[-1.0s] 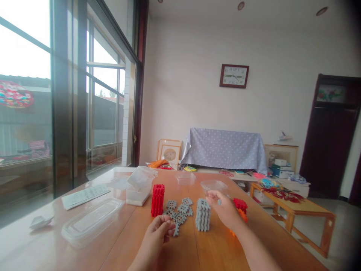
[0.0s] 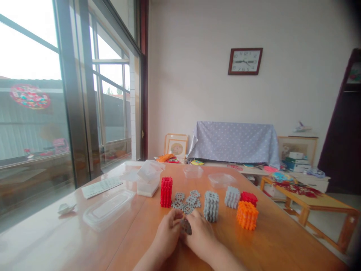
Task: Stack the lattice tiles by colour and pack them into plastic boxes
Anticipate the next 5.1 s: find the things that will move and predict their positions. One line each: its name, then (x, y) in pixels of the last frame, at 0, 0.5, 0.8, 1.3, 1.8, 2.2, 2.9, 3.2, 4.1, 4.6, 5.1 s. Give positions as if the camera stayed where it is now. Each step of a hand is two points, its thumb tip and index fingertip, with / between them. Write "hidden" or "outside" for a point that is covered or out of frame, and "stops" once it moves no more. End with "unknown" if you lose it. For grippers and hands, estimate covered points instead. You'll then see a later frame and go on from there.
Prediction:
grey lattice tile: (186, 226) (187, 219) (183, 219) (208, 200) (211, 194) stops
left hand: (184, 225)/(185, 217) (184, 217)/(179, 213) (181, 218)/(179, 217) (183, 211)/(181, 213) (182, 209)/(180, 212) (182, 209)/(180, 213) (181, 214)/(182, 212) (188, 214)/(190, 216) (195, 215)/(196, 209) (189, 207)/(190, 203) (195, 197)/(195, 195)
right hand: (184, 232)/(186, 225) (187, 213)/(189, 214) (187, 224)/(184, 210) (207, 207)/(204, 195) (215, 198)/(214, 189) (216, 202)/(213, 188) (200, 206)/(194, 204) (195, 215)/(189, 215) (201, 209)/(195, 209) (215, 203)/(210, 197) (216, 201)/(210, 197)

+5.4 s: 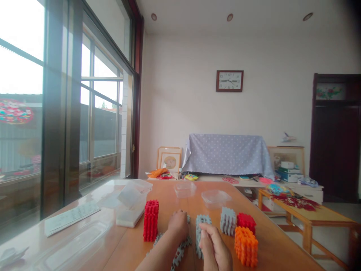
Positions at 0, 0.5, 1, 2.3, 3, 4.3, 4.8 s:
grey lattice tile: (188, 218) (186, 217) (186, 229) (203, 218) (203, 218) (203, 218) hidden
grey lattice tile: hidden hidden hidden hidden hidden (184, 221) (193, 225)
left hand: (186, 224)/(187, 222) (185, 211)/(184, 219) (180, 221)/(180, 230) (182, 227)/(193, 221) (183, 228)/(196, 221) (185, 229)/(176, 213) (192, 241)/(193, 226)
right hand: (204, 235)/(199, 229) (205, 235)/(201, 228) (196, 240)/(198, 216) (213, 221)/(211, 211) (216, 220)/(213, 219) (205, 232)/(201, 227) (199, 237)/(193, 225)

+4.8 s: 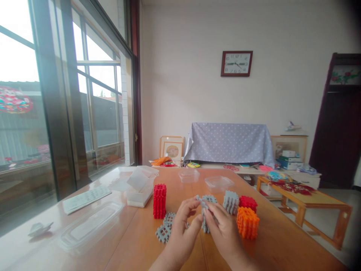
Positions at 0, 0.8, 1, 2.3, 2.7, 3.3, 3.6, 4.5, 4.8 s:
grey lattice tile: (201, 204) (194, 205) (193, 206) (209, 198) (209, 199) (209, 199) (209, 199) hidden hidden
grey lattice tile: hidden hidden hidden (185, 231) (185, 231) (192, 210) (197, 210) (201, 200) (210, 194)
left hand: (201, 217)/(201, 206) (190, 206)/(189, 208) (189, 206)/(188, 206) (183, 203)/(182, 206) (188, 223)/(186, 215) (193, 219)/(193, 202) (198, 220)/(193, 199) (187, 204)/(186, 201) (179, 202)/(178, 202)
right hand: (206, 214)/(201, 205) (203, 214)/(204, 206) (204, 214)/(202, 211) (219, 202)/(219, 202) (222, 201)/(222, 205) (209, 210)/(207, 215) (206, 210)/(207, 222) (212, 206)/(211, 205) (221, 200)/(219, 200)

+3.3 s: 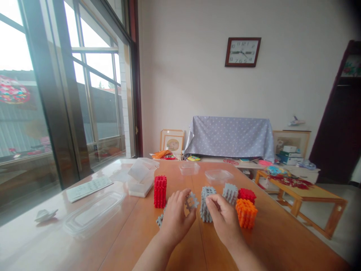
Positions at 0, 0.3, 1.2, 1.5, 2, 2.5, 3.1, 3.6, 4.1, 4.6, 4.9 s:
grey lattice tile: (192, 200) (197, 200) (201, 191) (210, 186) (209, 189) (209, 189) (209, 189) (209, 189) hidden hidden hidden
grey lattice tile: (170, 209) (170, 209) (170, 209) (170, 209) (170, 209) (175, 209) (190, 196) (193, 194) (209, 184) (208, 188) (208, 188)
left hand: (192, 209)/(193, 193) (198, 209)/(193, 190) (187, 195)/(186, 192) (179, 192)/(178, 193) (173, 196)/(172, 194) (174, 212)/(175, 211) (185, 196)/(186, 199) (188, 197)/(187, 197) (186, 196)/(187, 196) (181, 194)/(182, 196) (172, 188)/(174, 195)
right hand: (209, 201)/(207, 205) (206, 201)/(206, 211) (211, 197)/(210, 196) (220, 192)/(219, 192) (222, 191)/(222, 191) (211, 202)/(209, 207) (208, 203)/(206, 205) (203, 204)/(201, 203) (219, 192)/(217, 192) (221, 191)/(220, 191) (204, 205)/(204, 209)

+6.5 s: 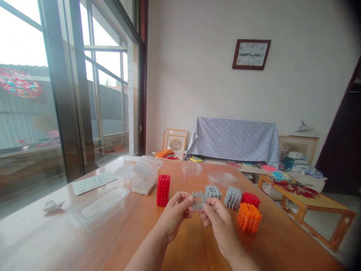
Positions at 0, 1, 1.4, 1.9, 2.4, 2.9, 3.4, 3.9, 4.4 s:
grey lattice tile: (197, 201) (196, 206) (210, 192) (212, 189) stops
grey lattice tile: hidden hidden hidden hidden (168, 220) (167, 223) (200, 214) (199, 208) (199, 215)
left hand: (193, 199)/(192, 200) (192, 199)/(194, 199) (191, 195)/(193, 197) (187, 194)/(188, 196) (162, 181)/(167, 188) (160, 181)/(164, 189) (190, 194)/(187, 199) (195, 206)/(191, 203) (194, 206)/(195, 205)
right hand: (206, 204)/(203, 206) (204, 214)/(202, 201) (217, 200)/(218, 192) (223, 194)/(221, 186) (191, 216)/(188, 216) (168, 228)/(166, 222) (197, 212)/(200, 197) (201, 217)/(203, 204) (208, 212)/(204, 208)

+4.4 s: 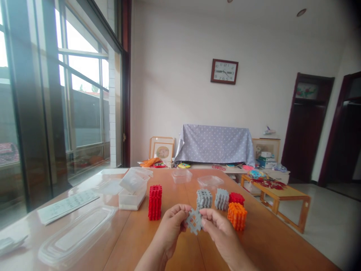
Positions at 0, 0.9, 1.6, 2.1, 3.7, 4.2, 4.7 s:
grey lattice tile: (195, 221) (197, 212) (204, 192) stops
left hand: (189, 213)/(190, 212) (187, 204)/(189, 210) (179, 196)/(184, 197) (195, 184)/(206, 186) (196, 195)/(211, 198) (195, 197)/(210, 200) (193, 191)/(199, 192)
right hand: (203, 217)/(199, 213) (206, 218)/(205, 221) (221, 193)/(215, 189) unknown

